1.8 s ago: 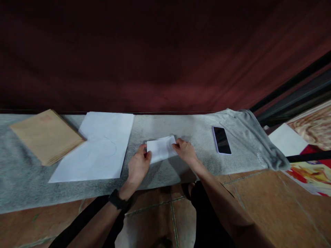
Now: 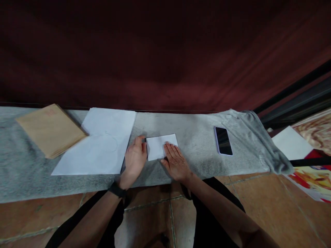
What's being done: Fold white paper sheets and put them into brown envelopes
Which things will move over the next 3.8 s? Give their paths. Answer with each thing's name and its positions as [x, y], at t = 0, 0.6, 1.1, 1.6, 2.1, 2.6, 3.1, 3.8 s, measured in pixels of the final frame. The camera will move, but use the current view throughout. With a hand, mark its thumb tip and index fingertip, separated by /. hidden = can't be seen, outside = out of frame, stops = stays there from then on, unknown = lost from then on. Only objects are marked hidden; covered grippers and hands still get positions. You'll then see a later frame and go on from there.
left hand: [145, 144]/[144, 139] [169, 168]/[160, 151] [154, 161]/[160, 150] [157, 161]/[161, 148] [159, 164]/[157, 148] [158, 157]/[155, 143] [159, 153]/[160, 140] [156, 150]/[151, 138]
right hand: [162, 161]/[164, 146] [167, 158]/[168, 146] [173, 152]/[176, 141] [164, 156]/[165, 144] [163, 163]/[167, 148] [168, 154]/[172, 142] [160, 151]/[162, 140] [168, 148]/[173, 137]

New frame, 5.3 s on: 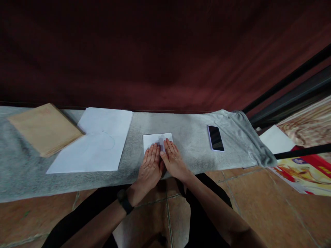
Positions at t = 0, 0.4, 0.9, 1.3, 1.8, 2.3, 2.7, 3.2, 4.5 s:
left hand: [160, 162]/[159, 147] [155, 160]/[154, 147] [159, 152]/[161, 140] [156, 150]/[157, 137] [155, 147]/[151, 137] [155, 151]/[153, 138] [156, 160]/[157, 145] [155, 158]/[147, 144] [153, 147]/[147, 137]
right hand: [161, 154]/[163, 142] [161, 155]/[164, 144] [151, 145]/[153, 137] [158, 146]/[159, 137] [164, 146]/[168, 136] [162, 149]/[164, 138] [157, 157]/[160, 145] [167, 154]/[172, 141] [166, 147]/[170, 136]

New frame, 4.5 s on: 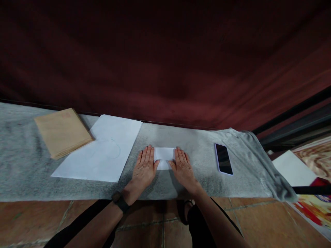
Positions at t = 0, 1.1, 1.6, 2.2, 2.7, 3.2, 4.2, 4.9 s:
left hand: [157, 161]/[153, 149] [151, 172]/[158, 163] [154, 159]/[156, 159] [151, 157]/[154, 146] [161, 166]/[163, 155] [159, 170]/[164, 155] [156, 163]/[152, 151] [158, 175]/[159, 160]
right hand: [171, 162]/[176, 151] [170, 169]/[173, 155] [176, 161]/[171, 159] [177, 158]/[175, 160] [173, 159]/[173, 150] [161, 168]/[163, 155] [174, 164]/[176, 153] [163, 174]/[168, 160]

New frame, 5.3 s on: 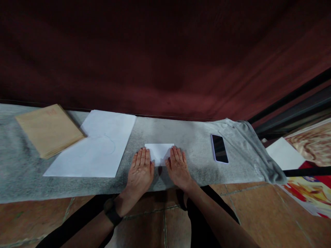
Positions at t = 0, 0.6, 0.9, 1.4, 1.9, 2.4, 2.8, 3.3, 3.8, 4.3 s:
left hand: [153, 163]/[149, 150] [155, 160]/[157, 146] [156, 158]/[152, 145] [153, 157]/[148, 145] [155, 167]/[156, 151] [155, 172]/[153, 155] [153, 170]/[148, 154] [157, 164]/[159, 149] [156, 159]/[156, 146] [154, 157]/[150, 144]
right hand: [166, 161]/[170, 149] [157, 160]/[160, 147] [161, 159]/[166, 146] [166, 159]/[172, 146] [160, 170]/[163, 155] [161, 172]/[166, 157] [165, 169]/[171, 154] [159, 162]/[163, 148] [158, 160]/[162, 147] [163, 159]/[169, 146]

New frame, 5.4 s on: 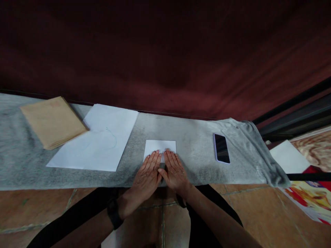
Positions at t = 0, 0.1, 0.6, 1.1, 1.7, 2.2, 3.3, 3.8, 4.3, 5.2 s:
left hand: [159, 171]/[161, 155] [159, 171]/[160, 155] [154, 167]/[151, 150] [158, 163]/[157, 147] [161, 163]/[165, 149] [156, 156]/[154, 143] [150, 144]/[153, 143] [149, 154]/[154, 155] [145, 162]/[155, 157] [153, 163]/[156, 149]
right hand: [160, 170]/[164, 154] [162, 168]/[167, 153] [167, 164]/[173, 149] [168, 161]/[173, 147] [161, 160]/[166, 147] [165, 157]/[171, 145] [173, 142]/[169, 141] [176, 153]/[170, 153] [170, 154]/[164, 150] [158, 157]/[159, 145]

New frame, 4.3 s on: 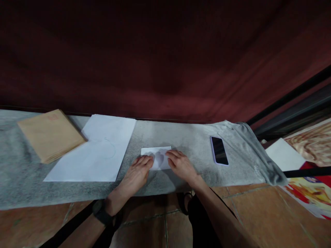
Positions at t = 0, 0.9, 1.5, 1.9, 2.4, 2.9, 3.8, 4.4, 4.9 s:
left hand: [144, 169]/[155, 164] [153, 170]/[155, 156] [151, 171]/[146, 156] [150, 168]/[146, 153] [153, 165]/[155, 151] [150, 162]/[146, 149] [156, 182]/[159, 166] [152, 177]/[145, 160] [154, 171]/[156, 156]
right hand: [169, 160]/[163, 156] [158, 163]/[158, 152] [159, 171]/[165, 155] [163, 165]/[168, 151] [154, 164]/[157, 151] [162, 161]/[166, 148] [155, 179]/[158, 162] [161, 176]/[168, 158] [156, 169]/[159, 154]

